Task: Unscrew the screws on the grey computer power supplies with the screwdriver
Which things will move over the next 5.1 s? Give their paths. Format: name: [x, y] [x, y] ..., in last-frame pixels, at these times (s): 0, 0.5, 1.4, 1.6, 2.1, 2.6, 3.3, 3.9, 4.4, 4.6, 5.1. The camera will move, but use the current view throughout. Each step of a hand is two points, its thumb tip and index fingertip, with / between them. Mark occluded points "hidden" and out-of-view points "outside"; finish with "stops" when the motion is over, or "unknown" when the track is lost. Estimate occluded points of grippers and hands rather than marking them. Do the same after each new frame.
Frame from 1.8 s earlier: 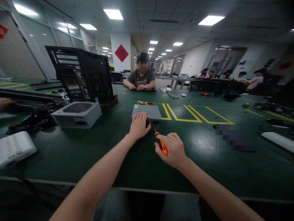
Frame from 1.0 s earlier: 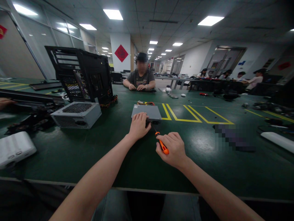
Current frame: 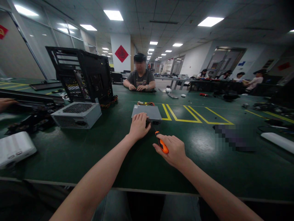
right hand: [155, 144]/[157, 138] [155, 145]/[157, 141] [156, 144]/[157, 138] [157, 146]/[156, 142] [157, 144]/[158, 137] [155, 147]/[156, 144] stops

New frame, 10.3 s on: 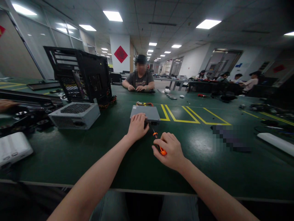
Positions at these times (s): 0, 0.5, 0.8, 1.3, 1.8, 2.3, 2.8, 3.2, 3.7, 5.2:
right hand: [154, 146]/[155, 145] [155, 146]/[154, 143] [153, 145]/[154, 138] [153, 148]/[155, 145] [154, 147]/[154, 144] [155, 146]/[155, 141] [155, 145]/[155, 138] [153, 147]/[154, 143] [157, 146]/[154, 143] [159, 141]/[160, 136]

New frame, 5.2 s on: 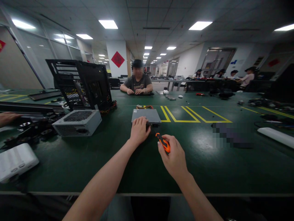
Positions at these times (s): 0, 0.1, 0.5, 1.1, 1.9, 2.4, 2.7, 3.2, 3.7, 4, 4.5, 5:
right hand: [161, 144]/[162, 139] [162, 142]/[164, 138] [162, 145]/[160, 141] [161, 145]/[160, 141] [162, 142]/[161, 138] [160, 144]/[159, 139] [161, 146]/[159, 142] [160, 144]/[160, 140] [160, 143]/[161, 138] [161, 147]/[158, 142] [159, 142]/[158, 135] [158, 148]/[153, 143]

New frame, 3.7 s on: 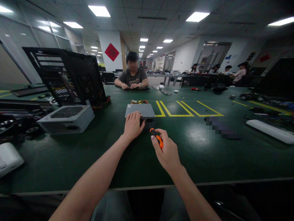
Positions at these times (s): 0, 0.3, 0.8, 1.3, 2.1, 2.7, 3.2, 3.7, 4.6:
orange and black screwdriver: [155, 134] [153, 136] [153, 130] [151, 136] stops
right hand: [153, 137]/[154, 132] [154, 141]/[151, 136] [152, 136]/[151, 129] [151, 142]/[146, 138] [146, 144]/[146, 143] [145, 148]/[144, 144] [145, 147]/[145, 142] [145, 147]/[145, 144] [145, 148]/[147, 144]

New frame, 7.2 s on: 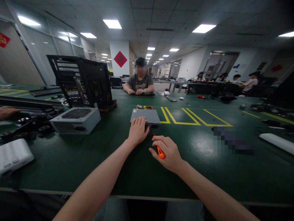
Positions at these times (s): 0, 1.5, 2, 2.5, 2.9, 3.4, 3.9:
orange and black screwdriver: [157, 144] [160, 139] [161, 142] [160, 142] [160, 141] [156, 144] [156, 141]
right hand: [152, 150]/[153, 147] [158, 143]/[158, 139] [156, 145]/[157, 146] [157, 147]/[157, 146] [158, 145]/[158, 140] [152, 151]/[152, 145] [155, 150]/[150, 146]

